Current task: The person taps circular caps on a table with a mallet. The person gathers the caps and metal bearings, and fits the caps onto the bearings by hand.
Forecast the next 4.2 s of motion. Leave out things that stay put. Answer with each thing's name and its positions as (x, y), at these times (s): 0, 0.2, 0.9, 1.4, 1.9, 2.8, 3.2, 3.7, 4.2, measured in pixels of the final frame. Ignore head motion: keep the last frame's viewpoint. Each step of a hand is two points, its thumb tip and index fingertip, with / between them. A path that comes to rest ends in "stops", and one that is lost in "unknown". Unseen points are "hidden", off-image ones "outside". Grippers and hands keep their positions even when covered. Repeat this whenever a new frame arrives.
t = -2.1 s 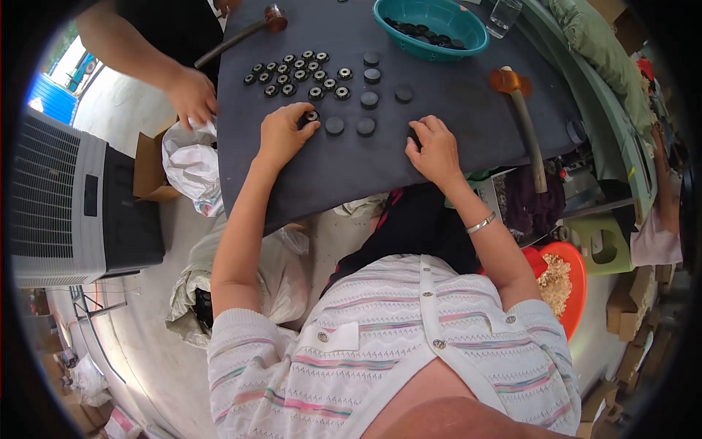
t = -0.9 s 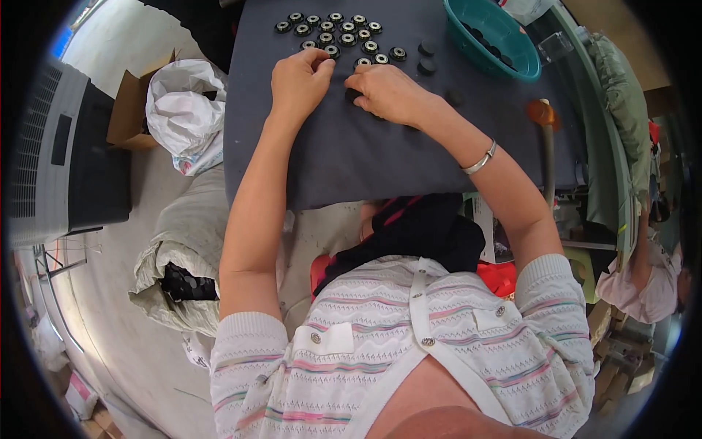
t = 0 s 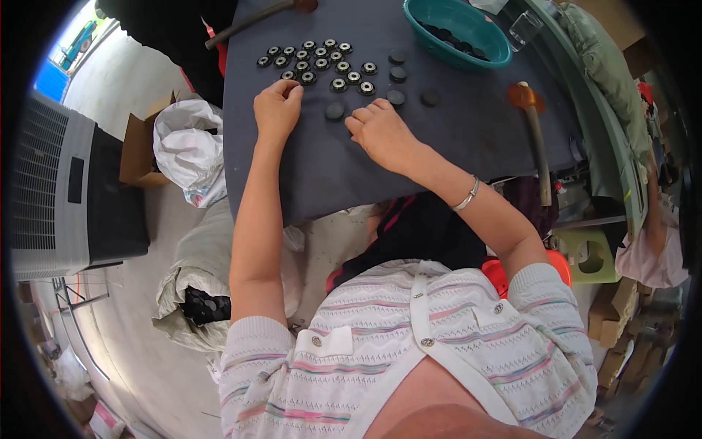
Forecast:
handful of black caps: hidden hidden hidden hidden hidden hidden (449, 39) (364, 14) (253, 106)
left hand: (298, 87)/(297, 85) (298, 88)/(297, 85) (301, 88)/(299, 86) (296, 90)/(293, 88) (291, 94)/(291, 93) (291, 93)/(292, 91) (292, 88)/(293, 87) (257, 71)/(285, 68) (237, 94)/(256, 79)
right hand: (355, 141)/(351, 125) (365, 131)/(364, 117) (394, 109)/(390, 98) (415, 48)/(420, 41) (429, 55)/(436, 48) (436, 53)/(436, 48) (447, 47)/(445, 40) (358, 30)/(351, 18) (250, 112)/(249, 98)

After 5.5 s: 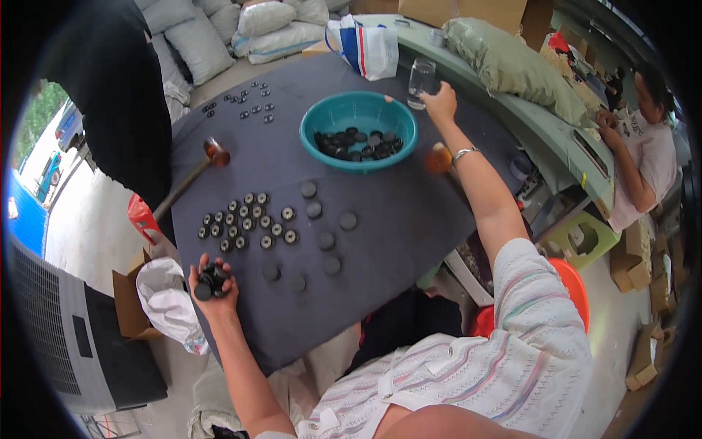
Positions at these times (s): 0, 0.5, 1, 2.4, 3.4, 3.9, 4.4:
clear drinking glass: (420, 85) (421, 86) (389, 54) (237, 405) (217, 419) (222, 396) (100, 368)
left hand: (191, 266)/(204, 255) (187, 272)/(200, 262) (191, 263)/(204, 255) (196, 259)/(210, 250) (194, 263)/(208, 252) (193, 263)/(207, 251) (192, 256)/(204, 241)
right hand: (418, 94)/(440, 82) (408, 86)/(434, 81) (382, 84)/(400, 38) (338, 436)/outside outside outside (146, 431)/(63, 354)

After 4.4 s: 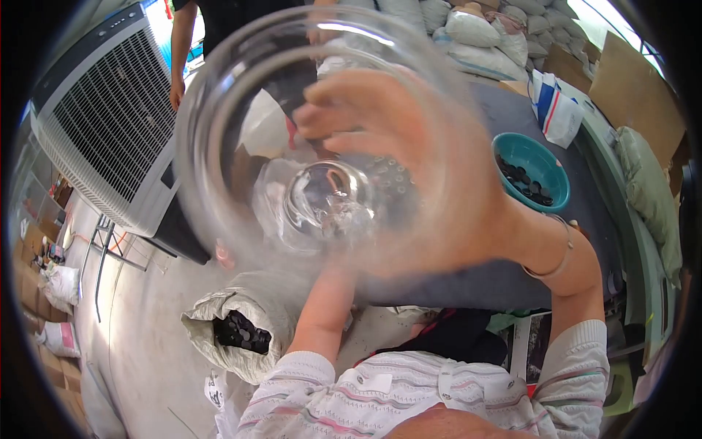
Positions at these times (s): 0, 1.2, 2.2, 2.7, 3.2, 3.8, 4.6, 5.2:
clear drinking glass: (327, 159) (180, 116) hidden hidden hidden hidden hidden hidden
left hand: (358, 174)/(374, 171) (361, 174)/(376, 169) (367, 175)/(382, 177) (367, 176)/(381, 179) (366, 174)/(380, 178) (369, 177)/(386, 178) (375, 176)/(389, 179) (379, 180)/(391, 184)
right hand: (327, 233)/(324, 113) (186, 148)/(208, 104) unknown

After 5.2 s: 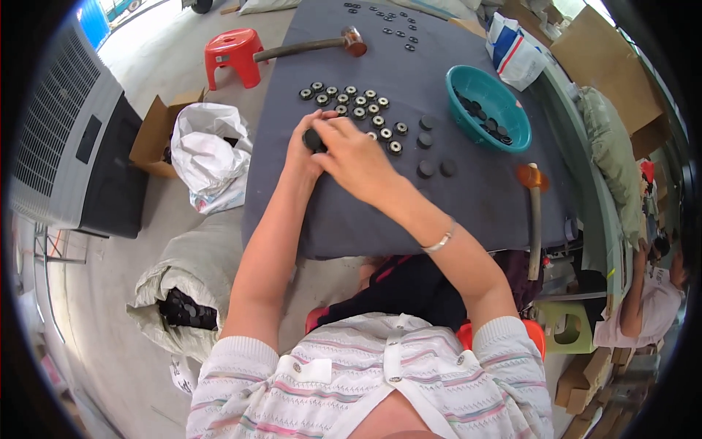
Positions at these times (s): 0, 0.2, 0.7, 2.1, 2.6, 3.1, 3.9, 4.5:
round black cap: hidden hidden (399, 143) hidden (401, 164) stops
round black cap: hidden hidden hidden (340, 139) (404, 117) (401, 127) (403, 123) (405, 121)
right hand: (323, 159)/(320, 126) (309, 154)/(306, 128) (397, 155)/(397, 135) (335, 155)/(341, 137) (400, 132)/(403, 113) (404, 139)/(402, 121) (392, 128)/(389, 114) (360, 152)/(363, 143)

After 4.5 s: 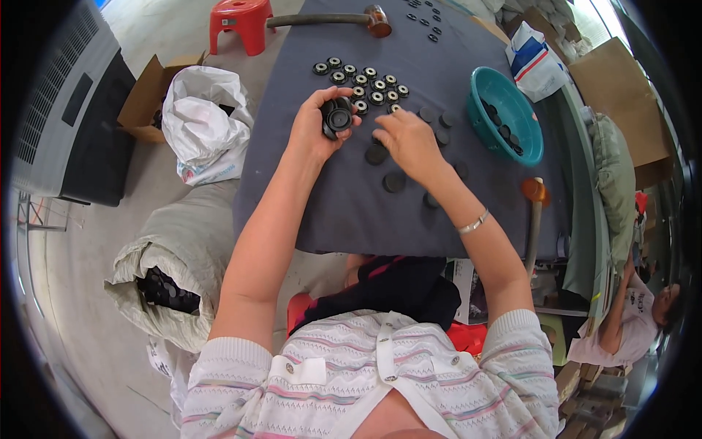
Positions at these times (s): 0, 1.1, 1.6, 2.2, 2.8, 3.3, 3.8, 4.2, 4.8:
round black cap: hidden (420, 134) (419, 137) (383, 135) (367, 140) stops
round black cap: hidden hidden hidden hidden hidden hidden (388, 144) (406, 122) (403, 129)
right hand: (373, 141)/(378, 131) (421, 131)/(416, 125) (419, 142)/(420, 129) (383, 144)/(381, 126) (363, 144)/(372, 133) (335, 137)/(338, 134) (390, 153)/(390, 144) (405, 132)/(401, 114) (401, 136)/(398, 121)

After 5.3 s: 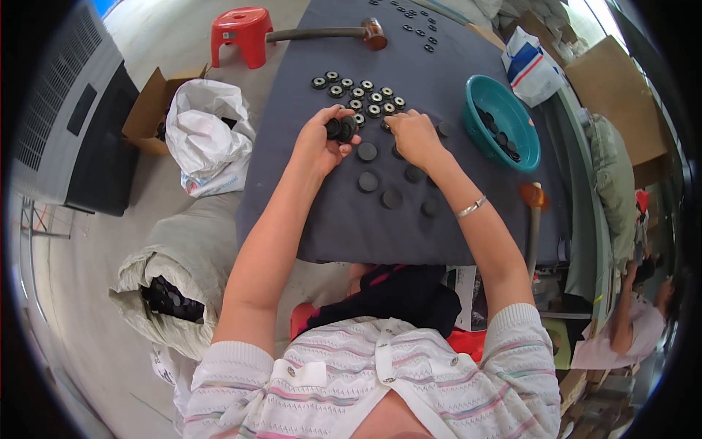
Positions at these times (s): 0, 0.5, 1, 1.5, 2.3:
handful of black caps: (341, 130) (339, 129) (339, 128) (318, 126) (326, 124)
left hand: (335, 106)/(351, 113) (337, 107)/(349, 113) (334, 107)/(348, 112) (320, 106)/(332, 107) (327, 108)/(338, 107)
right hand: (392, 128)/(386, 118) (352, 142)/(352, 124) (396, 141)/(403, 125) (468, 206)/(472, 199) (478, 213)/(479, 210)

